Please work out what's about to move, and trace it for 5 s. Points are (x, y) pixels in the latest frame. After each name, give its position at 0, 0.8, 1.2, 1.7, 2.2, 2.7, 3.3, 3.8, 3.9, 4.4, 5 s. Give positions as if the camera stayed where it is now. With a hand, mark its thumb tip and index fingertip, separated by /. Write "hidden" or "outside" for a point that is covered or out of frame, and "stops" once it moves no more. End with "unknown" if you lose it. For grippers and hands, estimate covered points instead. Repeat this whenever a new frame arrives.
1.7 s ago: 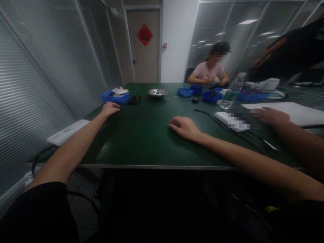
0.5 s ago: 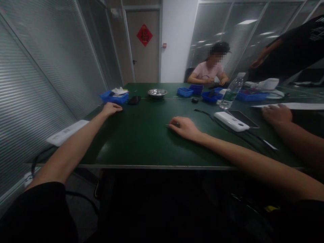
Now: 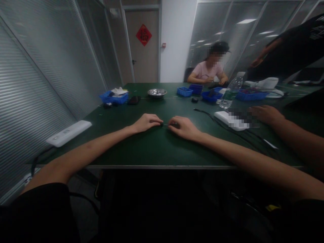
small black plastic part: (161, 124) (163, 127) (162, 126) (163, 128) (161, 125) (162, 132) (165, 136) (151, 122) (139, 115) (117, 109) hidden
left hand: (160, 125)/(163, 123) (161, 129)/(164, 126) (161, 127)/(164, 125) (161, 131)/(166, 126) (160, 126)/(163, 123) (161, 136)/(164, 131) (164, 138)/(166, 136) (149, 124)/(152, 121) (138, 116)/(140, 114) (117, 111)/(119, 109) (116, 111)/(117, 109)

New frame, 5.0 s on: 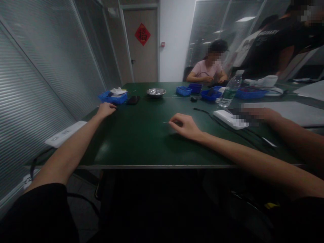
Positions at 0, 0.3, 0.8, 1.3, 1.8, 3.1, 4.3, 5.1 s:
small dark-handled screwdriver: (175, 122) (175, 123) (174, 122) (174, 123) (175, 123) (173, 125) (170, 126) (168, 125)
small black plastic part: hidden hidden hidden hidden (115, 109) (162, 126) stops
left hand: (115, 110)/(117, 109) (116, 109)/(118, 108) (115, 109)/(117, 105) (115, 110)/(116, 106) (117, 110)/(116, 109) (160, 128)/(164, 126) (160, 129)/(164, 127) (162, 132)/(166, 127)
right hand: (171, 123)/(171, 125) (170, 124)/(171, 125) (170, 124)/(171, 125) (170, 124)/(171, 125) (171, 124)/(171, 125) (171, 128)/(171, 126) (168, 130)/(166, 128) (167, 127)/(165, 126)

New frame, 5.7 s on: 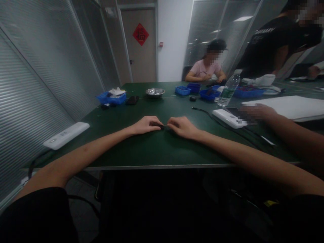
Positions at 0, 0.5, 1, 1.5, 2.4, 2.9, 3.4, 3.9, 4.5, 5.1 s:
small black plastic part: (162, 127) (128, 110) hidden hidden hidden hidden hidden hidden hidden hidden
small black plastic part: hidden hidden hidden (121, 111) (162, 127) (163, 128) (149, 117) hidden hidden hidden
small black plastic part: hidden hidden hidden hidden hidden hidden hidden hidden (132, 112) (160, 126)
left hand: (160, 129)/(163, 126) (129, 111)/(131, 109) (115, 111)/(116, 109) (124, 111)/(122, 109) (160, 128)/(163, 126) (161, 130)/(165, 126) (148, 118)/(150, 116) (115, 111)/(116, 109) (133, 113)/(134, 112) (157, 128)/(161, 125)

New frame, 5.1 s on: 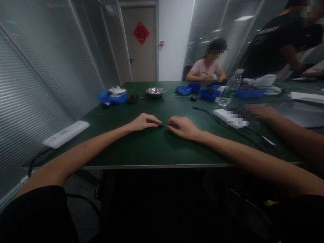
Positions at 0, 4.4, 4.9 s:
left hand: (158, 127)/(162, 124) (118, 110)/(119, 107) (116, 109)/(116, 107)

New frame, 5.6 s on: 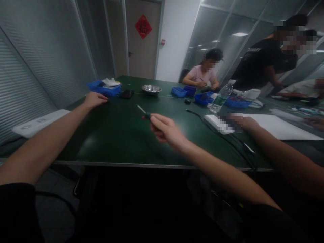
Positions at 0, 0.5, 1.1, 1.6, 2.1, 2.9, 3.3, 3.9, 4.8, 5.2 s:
small dark-handled screwdriver: (147, 115) (170, 112) (164, 117) (162, 120) (163, 121) (160, 123) (161, 121) (167, 121) (167, 121) (165, 123)
small black plastic part: hidden (107, 102) (136, 110) (152, 120) (152, 121) (154, 123) (155, 123) (142, 111) hidden hidden
small black plastic part: hidden hidden hidden hidden hidden hidden hidden hidden (112, 103) (142, 114)
left hand: (109, 102)/(107, 100) (109, 102)/(108, 101) (135, 111)/(136, 109) (151, 121)/(154, 119) (151, 122)/(154, 120) (152, 124)/(155, 122) (153, 126)/(157, 120) (141, 112)/(143, 110) (115, 103)/(115, 101) (141, 114)/(144, 112)
right hand: (150, 119)/(142, 113) (169, 112)/(167, 113) (166, 118)/(165, 119) (162, 123)/(160, 120) (163, 124)/(159, 120) (159, 125)/(155, 122) (159, 121)/(158, 122) (165, 122)/(165, 122) (165, 123)/(165, 122) (162, 125)/(161, 122)

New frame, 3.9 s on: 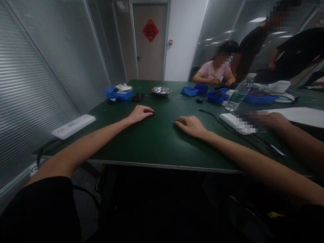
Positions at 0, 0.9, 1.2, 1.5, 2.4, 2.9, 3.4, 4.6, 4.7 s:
small black plastic part: hidden (125, 107) (154, 116) (165, 124) (166, 126) (166, 126) (153, 116) hidden hidden
left hand: (152, 114)/(154, 112) (129, 107)/(128, 105) (152, 116)/(155, 114) (164, 126)/(167, 123) (164, 127)/(168, 123) (165, 127)/(166, 125) (152, 117)/(151, 116) (128, 108)/(126, 108) (129, 108)/(127, 108)
right hand: (176, 123)/(176, 123) (176, 124)/(176, 123) (174, 126)/(173, 124) (173, 130)/(171, 125) (174, 127)/(172, 124) stops

